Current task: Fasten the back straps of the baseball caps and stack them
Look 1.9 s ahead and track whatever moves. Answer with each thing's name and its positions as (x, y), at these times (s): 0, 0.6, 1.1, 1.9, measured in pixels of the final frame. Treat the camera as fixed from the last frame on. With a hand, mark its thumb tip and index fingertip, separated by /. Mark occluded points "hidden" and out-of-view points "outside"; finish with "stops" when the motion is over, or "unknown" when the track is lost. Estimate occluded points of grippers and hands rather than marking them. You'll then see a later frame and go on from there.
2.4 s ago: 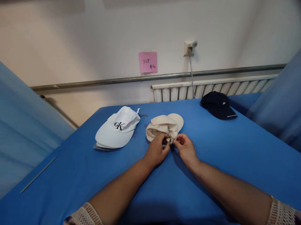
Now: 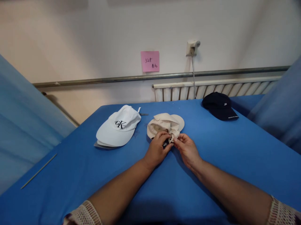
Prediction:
left hand: (172, 144)/(173, 138) (166, 140)/(170, 137) (168, 144)/(170, 136) (166, 141)/(166, 134)
right hand: (175, 138)/(176, 137) (173, 142)/(170, 134) (176, 139)/(172, 136) (176, 138)/(176, 139)

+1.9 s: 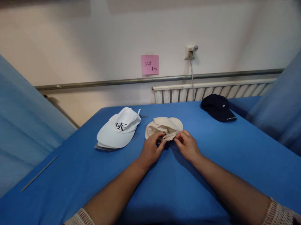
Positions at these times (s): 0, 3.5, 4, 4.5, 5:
left hand: (166, 142)/(166, 135) (167, 151)/(168, 148) (166, 149)/(170, 147) (166, 147)/(169, 148) (169, 148)/(172, 144)
right hand: (175, 139)/(176, 140) (193, 138)/(187, 142) (172, 140)/(169, 148) (177, 139)/(177, 135) (176, 139)/(175, 135)

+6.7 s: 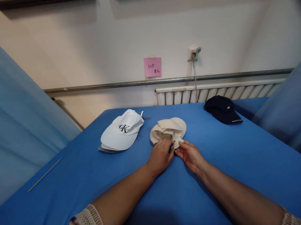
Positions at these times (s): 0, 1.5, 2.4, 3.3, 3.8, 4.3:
beige baseball cap: (168, 131) (171, 131) (172, 136) (177, 137) (175, 137) (174, 144)
left hand: (173, 150)/(174, 147) (168, 145)/(169, 138) (158, 135)/(158, 136) (164, 138)/(164, 136) (160, 137)/(161, 139) (154, 134)/(155, 136)
right hand: (178, 142)/(179, 141) (180, 139)/(181, 138) (182, 136)/(179, 133) (186, 137)/(190, 129) (184, 139)/(184, 138) (179, 149)/(178, 149)

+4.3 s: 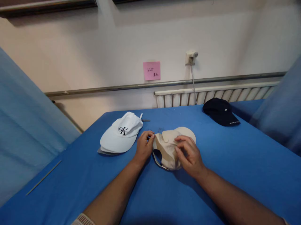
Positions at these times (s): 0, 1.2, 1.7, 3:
left hand: (154, 136)/(154, 138) (149, 152)/(149, 150) (149, 154)/(149, 154) (148, 152)/(146, 146)
right hand: (178, 150)/(176, 151) (190, 134)/(192, 132) stops

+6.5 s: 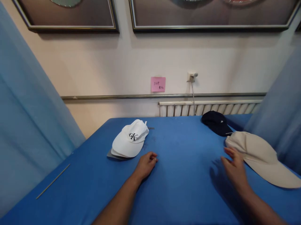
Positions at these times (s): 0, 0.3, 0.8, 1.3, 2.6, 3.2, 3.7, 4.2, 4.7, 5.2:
white CK baseball cap: (132, 138) (132, 138) (136, 137) (163, 146) (174, 143) (174, 143) (169, 141) stops
left hand: (157, 159)/(158, 157) (134, 146)/(129, 140) (136, 143)/(123, 136) (150, 131)/(147, 129) (164, 139)/(162, 135) (168, 140)/(167, 141) (155, 136)/(155, 135) (161, 146)/(163, 145) (167, 165)/(172, 162) (172, 165)/(174, 167)
right hand: (213, 155)/(216, 147) (183, 149)/(181, 145) (182, 152)/(179, 150) (200, 133)/(197, 135) (190, 143)/(188, 142) (189, 143)/(186, 143) (183, 154)/(181, 152) (185, 160)/(180, 156) stops

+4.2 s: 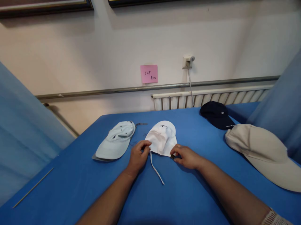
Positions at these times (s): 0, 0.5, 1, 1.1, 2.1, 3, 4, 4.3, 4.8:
left hand: (148, 147)/(151, 145) (153, 170)/(160, 166) (160, 169)/(162, 171) (160, 165)/(162, 167) (161, 158)/(162, 159) (162, 154)/(161, 156) (165, 158)/(164, 159) (164, 159)/(165, 160) (166, 160)/(167, 160)
right hand: (176, 161)/(170, 156) (175, 160)/(172, 156) (176, 160)/(171, 157) (176, 160)/(171, 157) (175, 159)/(173, 159) (172, 154)/(170, 150) (171, 157)/(169, 153) (175, 157)/(173, 157) (173, 158)/(171, 158)

